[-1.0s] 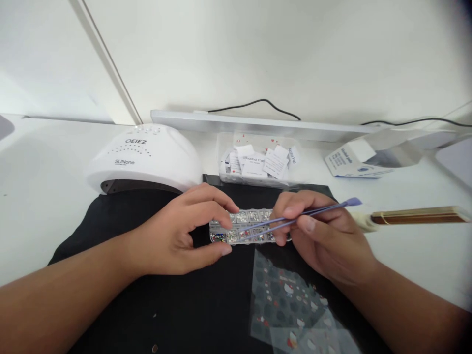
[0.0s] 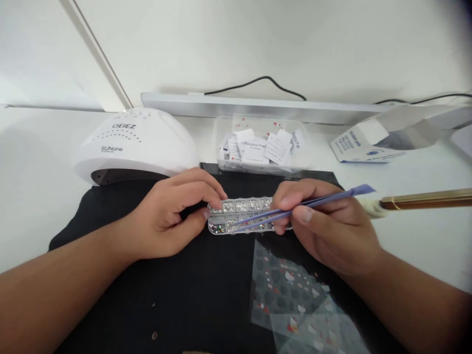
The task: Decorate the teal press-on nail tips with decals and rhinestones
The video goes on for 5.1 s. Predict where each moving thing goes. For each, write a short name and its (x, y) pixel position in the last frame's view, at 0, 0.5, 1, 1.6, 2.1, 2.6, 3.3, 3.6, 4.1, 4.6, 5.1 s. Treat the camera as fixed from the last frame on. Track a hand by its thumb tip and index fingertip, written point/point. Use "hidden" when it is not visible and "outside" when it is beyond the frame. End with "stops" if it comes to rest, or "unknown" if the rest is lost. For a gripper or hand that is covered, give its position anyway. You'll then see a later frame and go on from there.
purple tweezers: (302, 206) (301, 219) (305, 225) (299, 228) (301, 228) stops
left hand: (207, 208)/(221, 211) (202, 217)/(219, 229) (211, 216)/(224, 220) (210, 211)/(222, 220) stops
right hand: (294, 209)/(285, 207) (273, 222)/(266, 227) (270, 227)/(265, 232) (262, 230)/(258, 235) (265, 230)/(260, 233) (266, 230)/(259, 235) stops

